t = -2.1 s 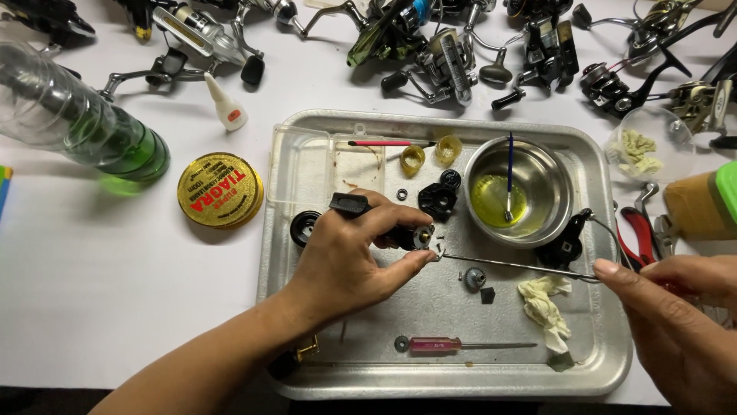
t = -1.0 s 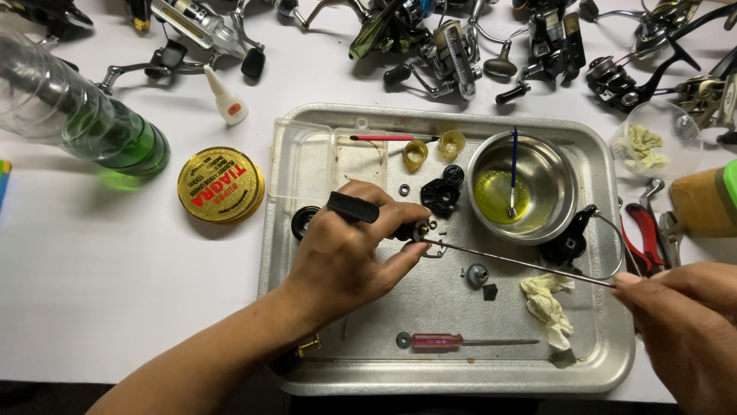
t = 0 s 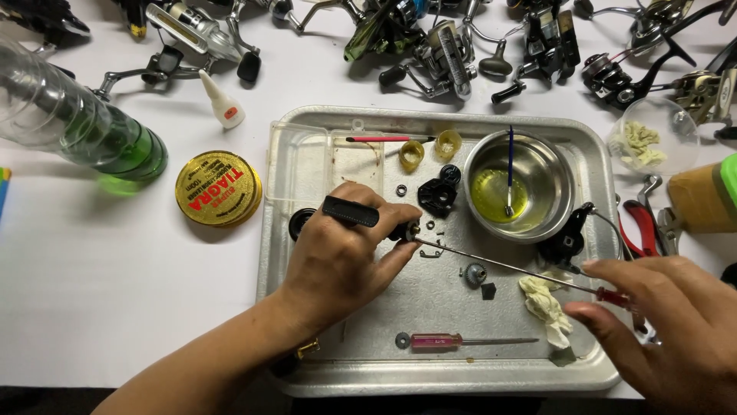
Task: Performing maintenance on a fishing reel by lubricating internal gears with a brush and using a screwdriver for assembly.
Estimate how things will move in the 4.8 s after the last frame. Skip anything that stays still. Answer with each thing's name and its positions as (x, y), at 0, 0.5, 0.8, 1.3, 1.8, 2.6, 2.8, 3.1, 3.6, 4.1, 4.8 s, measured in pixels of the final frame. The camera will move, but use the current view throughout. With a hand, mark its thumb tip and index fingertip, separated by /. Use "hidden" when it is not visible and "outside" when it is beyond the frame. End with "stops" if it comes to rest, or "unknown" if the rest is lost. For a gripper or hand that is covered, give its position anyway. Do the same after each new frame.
black fishing reel body: (393, 228) (395, 231) (397, 234) (395, 237) (395, 237) (401, 245) stops
long screwdriver with red and clear handle: (545, 278) (545, 279) (548, 279) (548, 281) (547, 269) (555, 265) (555, 265) (556, 265) (555, 266) (550, 272) (553, 274)
left hand: (421, 242)/(413, 212) (420, 247)/(415, 218) (421, 249)/(418, 222) (427, 251)/(416, 229) (421, 255)/(410, 234) (429, 267)/(423, 238) (427, 268)/(421, 236) (428, 269)/(422, 237) (427, 271)/(423, 238) (424, 271)/(418, 241) (423, 272)/(419, 243)
right hand: (566, 310)/(590, 265) (585, 299)/(585, 276) (589, 296)/(593, 283) (582, 302)/(591, 278) (570, 281)/(583, 264) (592, 272)/(605, 258) (592, 270)/(607, 254) (593, 269)/(608, 255) (590, 269)/(605, 258) (580, 296)/(586, 256) (584, 284)/(590, 276)

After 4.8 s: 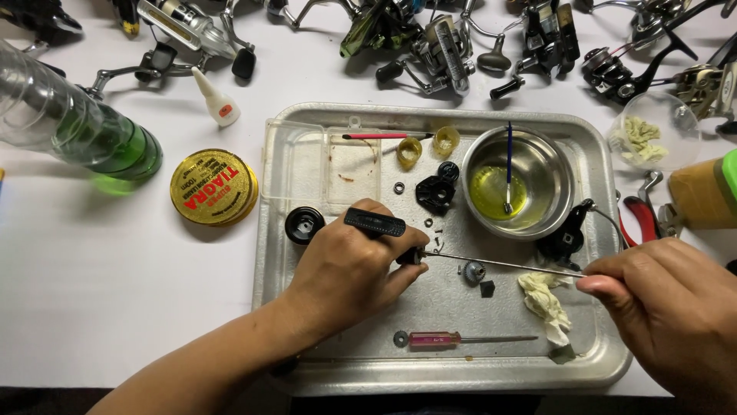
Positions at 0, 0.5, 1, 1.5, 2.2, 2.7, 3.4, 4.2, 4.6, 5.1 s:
black fishing reel body: (400, 246) (397, 246) (401, 244) (403, 247) (402, 247) (403, 248) (398, 246) (383, 226) (393, 223) (420, 215)
long screwdriver with red and clear handle: (553, 272) (553, 276) (564, 269) (565, 273) (564, 279) (565, 279) (556, 276) (558, 259) (496, 304) (475, 314)
left hand: (422, 271)/(418, 241) (424, 267)/(421, 241) (433, 269)/(433, 234) (433, 274)/(433, 242) (432, 272)/(432, 239) (433, 273)/(433, 240) (425, 267)/(421, 237) (420, 243)/(413, 218) (422, 254)/(420, 224) (420, 257)/(422, 231)
right hand: (584, 282)/(591, 274) (581, 289)/(585, 275) (611, 282)/(614, 258) (604, 281)/(607, 259) (611, 292)/(612, 268) (612, 290)/(613, 268) (592, 295)/(588, 270) (593, 260)/(587, 258) (518, 314)/(522, 299) (489, 320)/(494, 309)

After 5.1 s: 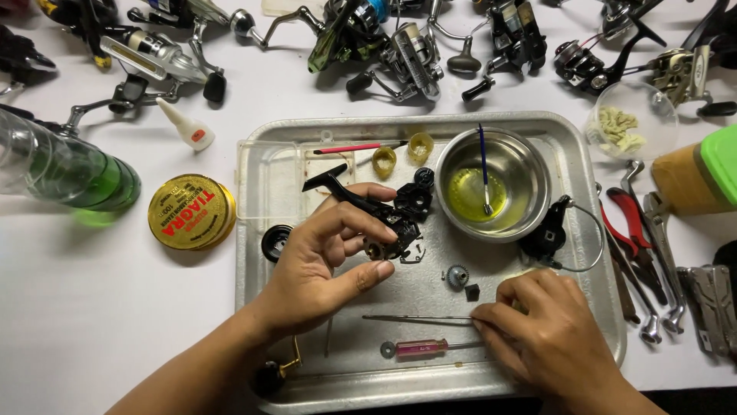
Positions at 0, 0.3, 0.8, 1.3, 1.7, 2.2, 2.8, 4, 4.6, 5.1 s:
black fishing reel body: (386, 227) (392, 236) (403, 251) (400, 248) (381, 237) (383, 242) (383, 244) (396, 259) stops
small flat gray gear: (387, 349) (387, 349) (387, 349) (387, 349) (387, 349) hidden hidden (417, 275) stops
left hand: (389, 269)/(388, 243) (388, 266)/(388, 224) (389, 289)/(405, 220) (386, 287)/(404, 209) (364, 273)/(378, 185) (371, 273)/(384, 196) (366, 275)/(390, 200) (389, 297)/(415, 216) stops
right hand: (476, 324)/(480, 312) (472, 329)/(481, 319) (494, 272)/(496, 254) (429, 286)/(429, 249) (427, 297)/(428, 286) (379, 334)/(394, 344) (369, 348)/(375, 351) (411, 282)/(414, 275) (418, 287)/(425, 273) (415, 288)/(417, 272)

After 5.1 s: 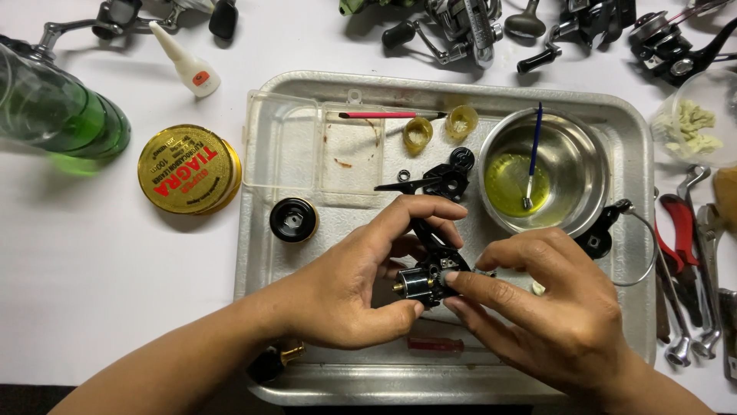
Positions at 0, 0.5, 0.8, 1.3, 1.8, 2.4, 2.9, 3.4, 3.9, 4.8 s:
black fishing reel body: (434, 263) (438, 264) (442, 262) (433, 247) (414, 225) (425, 254) (404, 275) (412, 277) (418, 277) (415, 285)
small flat gray gear: (447, 278) (450, 277) (454, 275) (442, 260) (426, 234) (435, 263) (411, 287) (420, 288) (425, 288) (421, 295)
silver drive gear with brass shaft: (483, 277) (483, 277) (483, 277) (483, 277) (483, 277) (483, 277) (484, 276) (485, 277) (489, 306) (455, 290)
left hand: (413, 305)/(462, 216) (416, 304)/(462, 210) (420, 305)/(462, 211) (427, 276)/(431, 174) (402, 261)/(403, 155) (412, 292)/(439, 225) (382, 306)/(429, 253) (390, 305)/(425, 239) (426, 304)/(434, 250) (444, 292)/(444, 289)
right hand: (449, 295)/(453, 277) (452, 295)/(477, 271) (454, 294)/(478, 261) (502, 280)/(523, 246) (543, 263)/(539, 263) (506, 290)/(513, 271) (497, 285)/(510, 270) (494, 280)/(507, 275) (498, 318)/(510, 306) (573, 265)/(577, 244)

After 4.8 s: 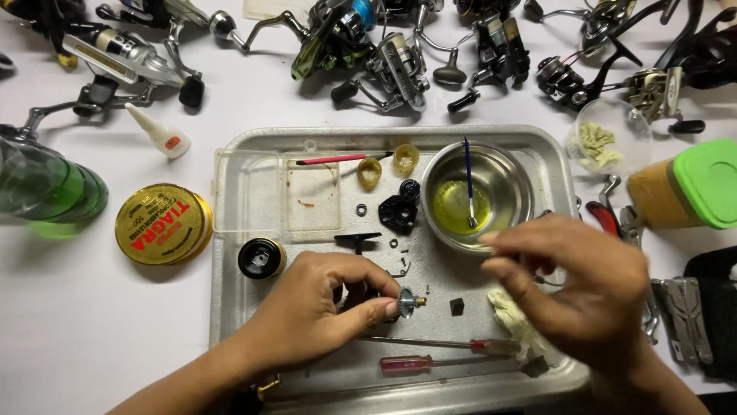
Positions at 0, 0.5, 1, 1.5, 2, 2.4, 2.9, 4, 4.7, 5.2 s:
silver drive gear with brass shaft: (408, 302) (396, 277) (395, 282) (388, 280) (388, 274) (389, 272) (389, 273) (405, 294) (408, 300) (412, 302)
pink-handled brush: (341, 158) (341, 158) (341, 158) (308, 159) (425, 103) (426, 131) (423, 141) (495, 283) (495, 296) (483, 324)
left hand: (394, 304)/(395, 301) (386, 284)/(384, 280) (388, 284)/(387, 280) (380, 284)/(379, 279) (382, 279)/(382, 272) (381, 277)/(381, 271) (383, 279)/(381, 270) (400, 293)/(395, 290) stops
right hand: (487, 265)/(490, 247) (462, 189)/(478, 171) (417, 170)/(427, 154) (312, 150)/(333, 151) (409, 106)/(421, 101) (410, 144)/(418, 134) (410, 149)/(415, 138) (505, 284)/(509, 273) (505, 298)/(499, 290) (491, 335)/(491, 326)

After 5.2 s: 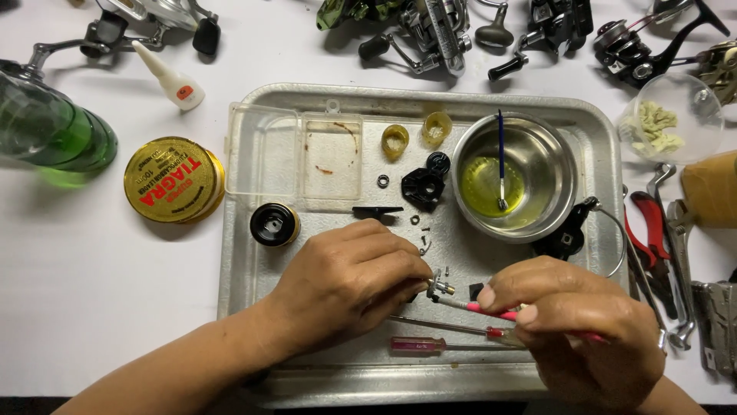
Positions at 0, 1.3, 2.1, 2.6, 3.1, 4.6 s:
pink-handled brush: (518, 317) (558, 272) (532, 301) (531, 305) (524, 308) (540, 266)
right hand: (528, 330)/(528, 320) (578, 278)/(582, 263) (537, 309)/(543, 302) (539, 311)/(544, 306) (532, 319)/(535, 311) (551, 272)/(554, 260)

